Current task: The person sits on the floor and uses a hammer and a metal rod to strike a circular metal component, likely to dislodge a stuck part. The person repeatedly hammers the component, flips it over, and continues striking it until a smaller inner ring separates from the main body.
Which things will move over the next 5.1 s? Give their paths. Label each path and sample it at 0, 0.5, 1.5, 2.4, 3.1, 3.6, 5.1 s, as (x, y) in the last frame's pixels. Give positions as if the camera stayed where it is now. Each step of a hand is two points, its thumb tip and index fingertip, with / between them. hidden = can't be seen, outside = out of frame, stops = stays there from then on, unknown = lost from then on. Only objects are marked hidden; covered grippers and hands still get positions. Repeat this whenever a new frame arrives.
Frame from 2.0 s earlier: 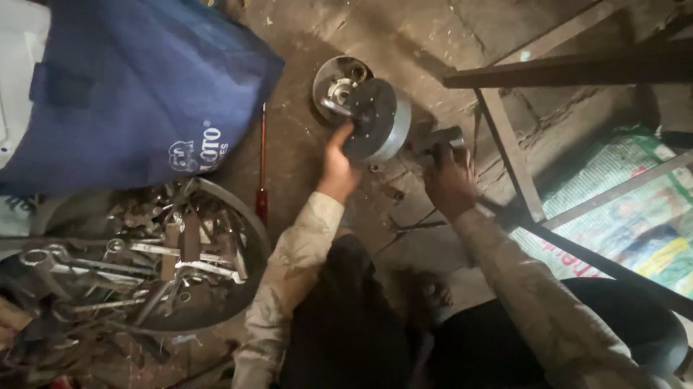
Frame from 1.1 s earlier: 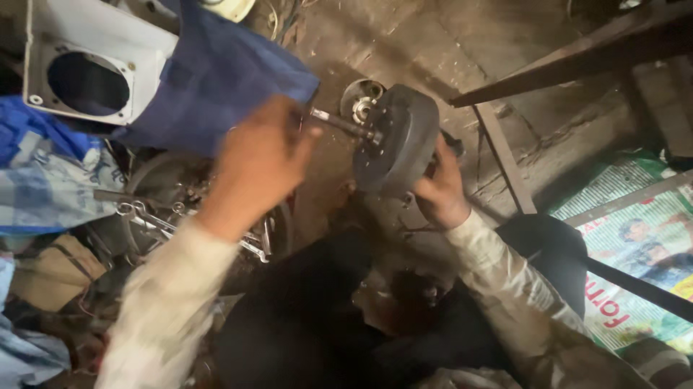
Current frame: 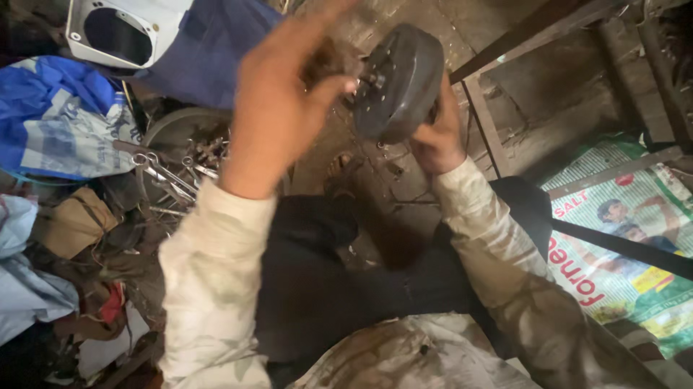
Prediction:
round metal drum housing: (398, 84) (396, 84) (417, 87) (416, 93) (438, 200) (438, 268) (454, 340)
steel shaft with hub: (363, 82) (363, 83) (392, 84) (384, 85) (409, 198) (418, 254) (429, 321)
left hand: (342, 81)/(349, 24) (353, 88)/(363, 40) (381, 96)/(394, 44) (364, 88)/(369, 70) (382, 191)/(379, 179) (408, 245)/(407, 232) (398, 304)/(392, 294)
right hand: (408, 126)/(419, 55) (409, 127)/(419, 60) (424, 124)/(441, 57) (420, 140)/(439, 71) (425, 247)/(447, 167) (437, 300)/(455, 240) (462, 379)/(485, 305)

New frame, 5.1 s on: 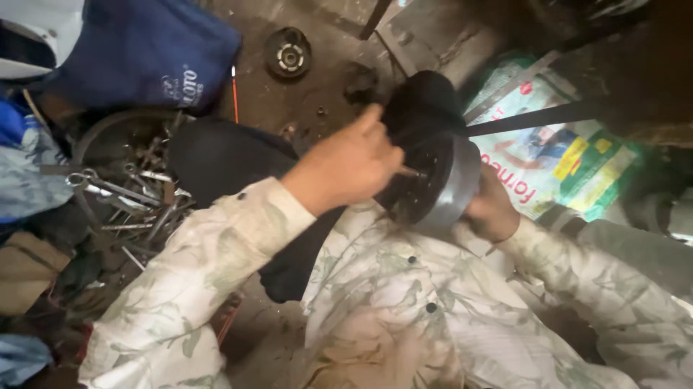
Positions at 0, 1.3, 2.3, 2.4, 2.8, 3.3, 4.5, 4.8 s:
round metal drum housing: (439, 184) (452, 142) (492, 156) (499, 160) (519, 165) (480, 151) (507, 185) (493, 156)
steel shaft with hub: (414, 173) (421, 134) (481, 140) (467, 144) (470, 142) hidden (466, 167) (460, 137)
left hand: (384, 167)/(376, 160) (409, 136)/(403, 124) (457, 140)/(451, 132) (444, 141)/(441, 133) (447, 133)/(438, 126) (449, 145)/(440, 138) (440, 153)/(432, 141) (435, 131)/(425, 121)
right hand: (454, 213)/(456, 143) (462, 184)/(458, 134) (476, 172)/(484, 128) (481, 182)/(488, 134) (496, 197)/(514, 124) (472, 185)/(492, 122) (516, 170)/(480, 167) (466, 205)/(489, 127)

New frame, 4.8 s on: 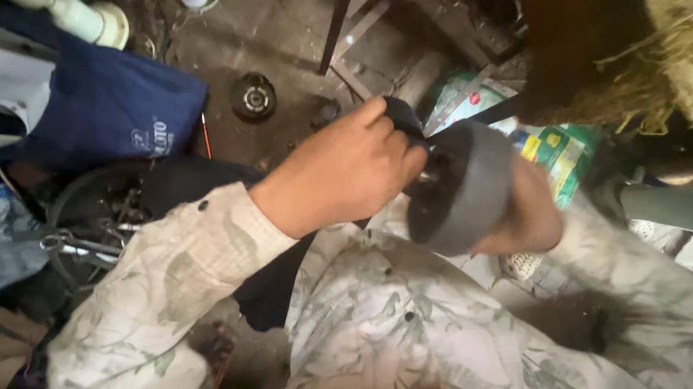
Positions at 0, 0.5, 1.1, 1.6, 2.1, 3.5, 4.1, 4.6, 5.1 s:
round metal drum housing: (460, 189) (457, 195) (426, 181) (433, 178) (419, 182) (411, 160) (488, 155) (434, 168) (332, 191)
steel shaft with hub: (426, 176) (424, 185) (399, 173) (401, 174) hidden hidden (425, 129) (370, 148) (371, 234)
left hand: (400, 176)/(389, 167) (401, 180)/(390, 171) (383, 169)/(374, 164) (381, 174)/(376, 169) (383, 175)/(377, 167) (383, 157)/(372, 150) (197, 50)/(206, 47) (424, 243)/(388, 137) (343, 247)/(304, 190)
right hand: (444, 239)/(452, 162) (431, 234)/(446, 147) (456, 161)/(413, 184) (449, 202)/(437, 176) (455, 187)/(412, 170) (405, 211)/(399, 152) (470, 196)/(468, 134) (421, 211)/(428, 146) (370, 212)/(370, 182)

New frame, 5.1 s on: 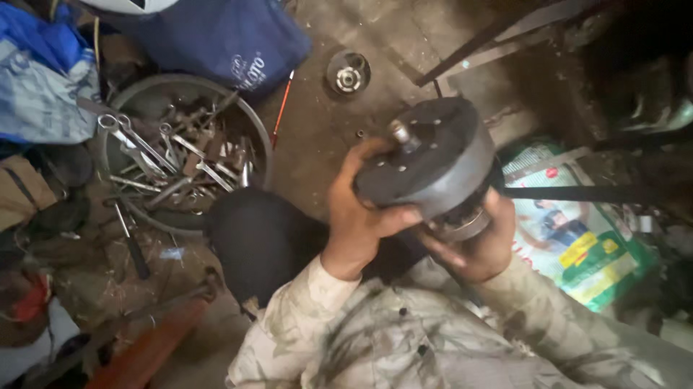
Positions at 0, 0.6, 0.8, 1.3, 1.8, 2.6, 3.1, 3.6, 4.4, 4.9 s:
round metal drum housing: (427, 158) (301, 68) (318, 119) (331, 132) (340, 148) (357, 153) (345, 174) (319, 156) (341, 174) (360, 176)
steel shaft with hub: (455, 216) (442, 150) (382, 214) (340, 216) (340, 232) stops
left hand: (416, 216)/(390, 143) (304, 79)/(281, 52) (318, 120)/(295, 108) (308, 110)/(311, 118) (313, 115)/(315, 140) (343, 151)/(338, 127) (336, 173)/(333, 144) (301, 152)/(294, 130) (327, 168)/(327, 156) (364, 165)/(359, 157)
right hand: (433, 196)/(454, 167) (409, 157)/(423, 136) (372, 209)/(377, 188) (353, 211)/(354, 180) (360, 159)/(361, 136) (352, 167)/(358, 152) (354, 184)/(348, 173) (358, 215)/(356, 209) (364, 175)/(369, 158) (378, 179)/(384, 169)

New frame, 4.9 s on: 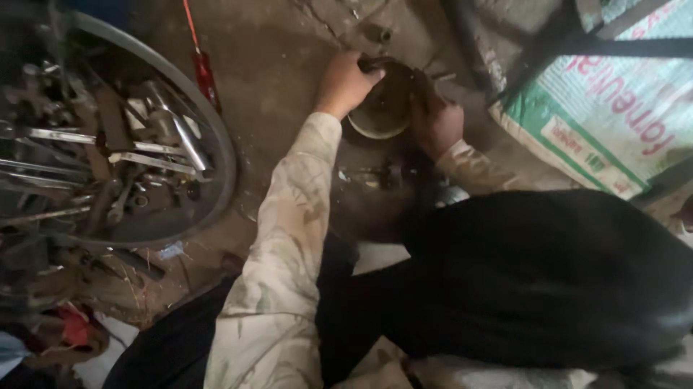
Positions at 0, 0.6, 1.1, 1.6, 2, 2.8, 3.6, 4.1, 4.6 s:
round metal drum housing: (382, 99) (396, 61) (388, 96) (397, 66) (398, 69) (390, 64) (390, 64) (392, 59) (393, 57)
thin metal rod: (444, 77) (444, 77) (444, 77) hidden hidden (432, 75) (371, 22) (374, 35) (374, 31)
left hand: (382, 73)/(369, 62) (375, 43)/(355, 16) (377, 73)/(359, 51) (386, 47)/(347, 23) (387, 48)/(353, 25) (326, 62)/(320, 46) (365, 27)/(360, 7) (368, 44)/(376, 29) (374, 37)/(380, 30)
right hand: (413, 96)/(418, 73) (430, 53)/(435, 30) (422, 84)/(421, 62) (430, 56)/(433, 29) (453, 106)/(445, 86) (439, 113)/(436, 106) (422, 62)/(431, 26) (419, 48)/(412, 6) (417, 47)/(412, 5)

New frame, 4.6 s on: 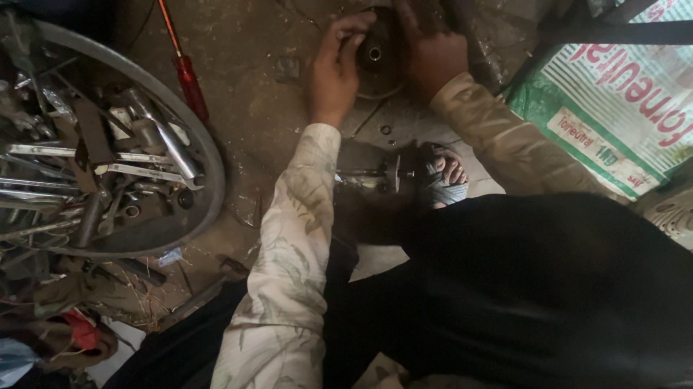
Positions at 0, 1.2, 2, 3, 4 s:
hammer: hidden hidden (474, 41) (434, 28) (464, 15)
thin metal rod: (352, 32) (371, 47) (377, 49) (383, 34) (323, 29)
left hand: (356, 36)/(362, 28) (365, 43)/(377, 30) (377, 48)/(382, 34) (373, 45)/(384, 25) (348, 46)/(322, 36)
right hand: (407, 40)/outside (414, 44)/outside (460, 44)/(471, 1) (422, 67)/(448, 18) (398, 34)/(386, 1)

